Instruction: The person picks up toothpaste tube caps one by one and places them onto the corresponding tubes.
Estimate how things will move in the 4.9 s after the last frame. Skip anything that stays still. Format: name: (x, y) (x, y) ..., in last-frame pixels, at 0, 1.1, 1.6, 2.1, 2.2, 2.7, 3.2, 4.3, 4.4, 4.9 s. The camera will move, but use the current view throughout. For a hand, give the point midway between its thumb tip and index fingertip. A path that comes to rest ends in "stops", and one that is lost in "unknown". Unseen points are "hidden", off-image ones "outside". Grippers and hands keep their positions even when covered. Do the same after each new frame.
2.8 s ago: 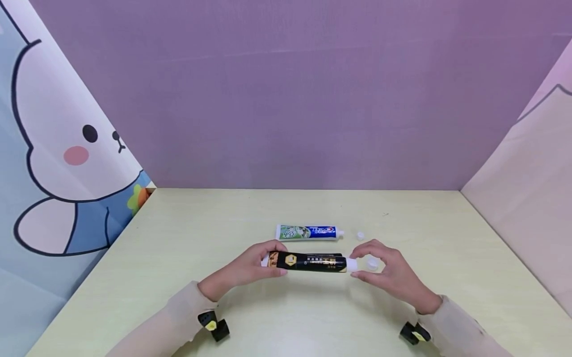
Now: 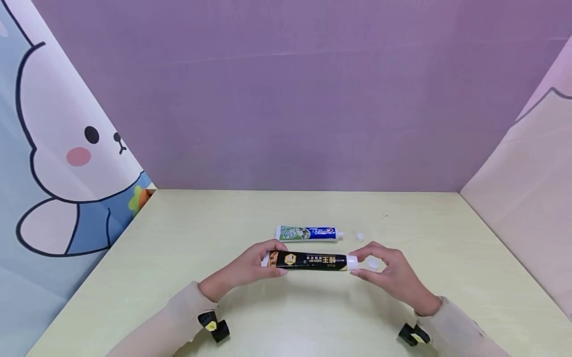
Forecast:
white toothpaste cap: (352, 263) (352, 258) (352, 261) (352, 264) (352, 264) (353, 267) (353, 264) (351, 268) (351, 269) (351, 276)
right hand: (350, 267) (351, 262) (351, 266) (352, 269) (351, 269) (349, 271) (349, 267) (356, 267) (357, 267) (363, 264)

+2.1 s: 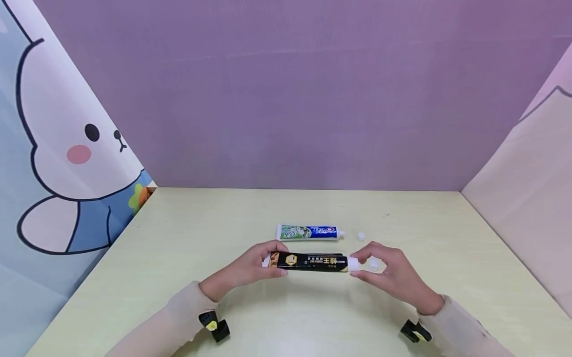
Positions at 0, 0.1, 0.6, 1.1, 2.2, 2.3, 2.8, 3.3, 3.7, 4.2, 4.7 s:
black and gold toothpaste tube: (308, 262) (308, 263) (308, 265) (309, 262) (310, 266) (310, 267) (309, 271) (310, 274) (311, 278) (311, 280) (312, 284)
white toothpaste cap: (353, 264) (353, 264) (354, 266) (354, 263) (352, 267) (352, 269) (352, 275) (350, 279) (350, 284) (350, 287) (351, 292)
left hand: (287, 266) (287, 266) (286, 268) (287, 267) (289, 270) (289, 271) (289, 274) (290, 277) (291, 281) (291, 283) (291, 286)
right hand: (353, 269) (352, 269) (350, 271) (351, 267) (357, 267) (358, 267) (364, 264) (371, 260) (372, 258) (374, 261) (373, 263)

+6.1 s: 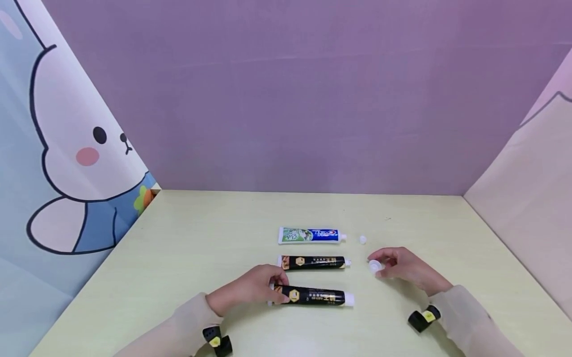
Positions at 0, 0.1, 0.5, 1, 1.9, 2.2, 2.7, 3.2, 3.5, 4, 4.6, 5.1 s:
left hand: (286, 294) (286, 295) (285, 283) (285, 264) (288, 267) (288, 268) (288, 269) (287, 268) (286, 269) (283, 270) (288, 269) (291, 268)

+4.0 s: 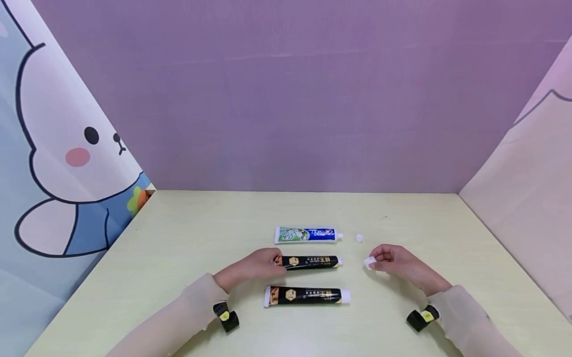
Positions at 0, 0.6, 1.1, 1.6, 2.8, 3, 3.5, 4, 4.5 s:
white toothpaste cap: (370, 262) (370, 262) (368, 263) (366, 264) (358, 258) stops
left hand: (279, 270) (284, 270) (287, 268) (286, 267) (292, 263) stops
right hand: (368, 263) (369, 264) (367, 266) (366, 266) (357, 260) (355, 260) (352, 261) stops

